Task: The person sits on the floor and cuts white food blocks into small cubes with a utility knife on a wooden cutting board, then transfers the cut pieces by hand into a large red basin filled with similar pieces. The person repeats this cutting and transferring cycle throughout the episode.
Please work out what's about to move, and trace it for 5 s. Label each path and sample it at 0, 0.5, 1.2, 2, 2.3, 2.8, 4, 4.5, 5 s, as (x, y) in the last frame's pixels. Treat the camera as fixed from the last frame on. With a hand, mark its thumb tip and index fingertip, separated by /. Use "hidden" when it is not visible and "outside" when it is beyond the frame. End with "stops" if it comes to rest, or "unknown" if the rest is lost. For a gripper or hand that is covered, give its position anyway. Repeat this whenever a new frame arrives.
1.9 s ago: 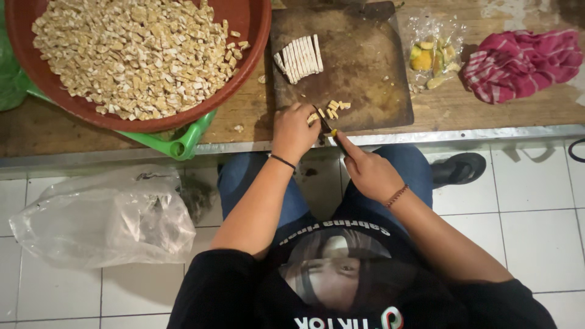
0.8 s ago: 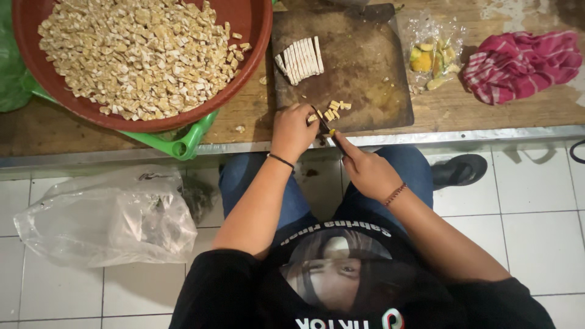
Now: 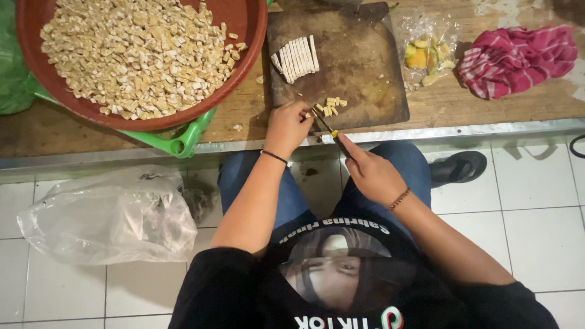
yellow and black utility knife: (336, 136) (332, 133) (344, 138) (330, 135) (338, 141) (334, 139) (336, 141) (360, 119) (361, 86)
left hand: (311, 118)/(308, 109) (314, 119)/(310, 114) (313, 120)/(304, 111) (311, 119)/(306, 113) (311, 118)/(306, 109) (307, 118)/(305, 111) (306, 115)/(303, 110) (313, 118)/(308, 96) (312, 106)/(313, 99)
right hand: (349, 162)/(342, 132) (345, 157)/(336, 130) (358, 161)/(349, 133) (342, 158)/(333, 129) (351, 164)/(342, 137) (347, 163)/(338, 134) (350, 162)/(340, 135) (371, 132)/(363, 105) (370, 98)/(364, 70)

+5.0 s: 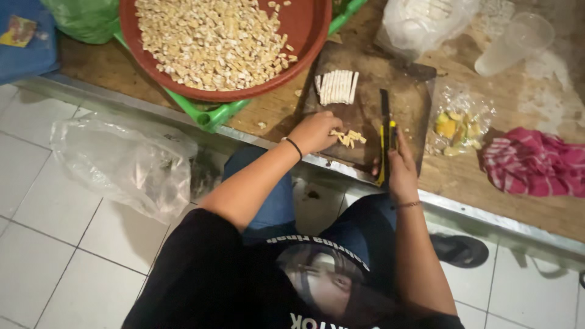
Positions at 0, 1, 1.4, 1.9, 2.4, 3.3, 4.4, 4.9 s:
yellow and black utility knife: (388, 136) (395, 133) (397, 131) (395, 133) (402, 126) (407, 124) stops
bunch of diced tempeh pieces: (348, 138) (358, 136) (358, 136) (358, 136) (370, 130) (317, 19) hidden hidden
left hand: (336, 136)/(340, 131) (252, 14)/(251, 6) outside (348, 142)/(348, 118) (362, 132)/(368, 127) (315, 23)/(316, 16) (381, 144)/(387, 116) (371, 134)/(381, 126)
right hand: (392, 150)/(397, 124) (399, 147)/(403, 121) (400, 144)/(405, 119) (398, 149)/(406, 125) (405, 143)/(410, 120) (411, 138)/(416, 115) stops

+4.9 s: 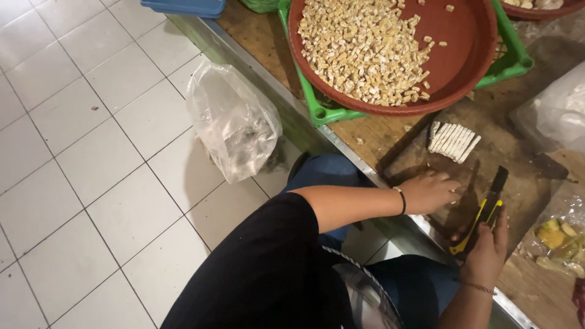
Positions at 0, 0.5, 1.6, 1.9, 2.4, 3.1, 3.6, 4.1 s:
left hand: (444, 200)/(458, 197) (465, 190)/(463, 185) (481, 156)/(481, 147) (449, 67)/(449, 62) (436, 130)/(451, 121) (460, 208)/(475, 188) (466, 199)/(481, 184) (457, 194)/(465, 189)

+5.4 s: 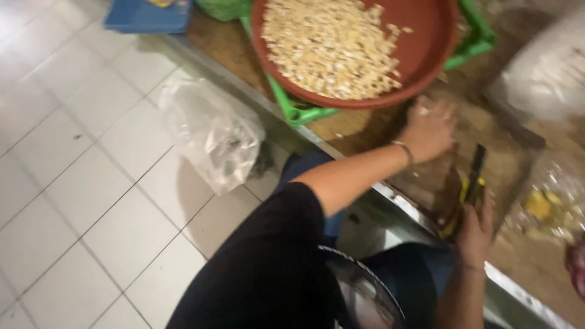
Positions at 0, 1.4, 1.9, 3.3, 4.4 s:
yellow and black utility knife: (471, 189) (476, 189) (471, 192) (409, 212) (409, 214)
pale tempeh slice: hidden (447, 120) (452, 182) (402, 184) (400, 185)
left hand: (454, 139)/(455, 117) (467, 137)/(466, 123) (445, 180)/(451, 179) (406, 188)/(408, 184) (406, 190)/(407, 183)
right hand: (468, 206)/(485, 186) (473, 206)/(488, 185) (467, 205)/(482, 182) (398, 239)/(416, 213) (399, 241)/(416, 214)

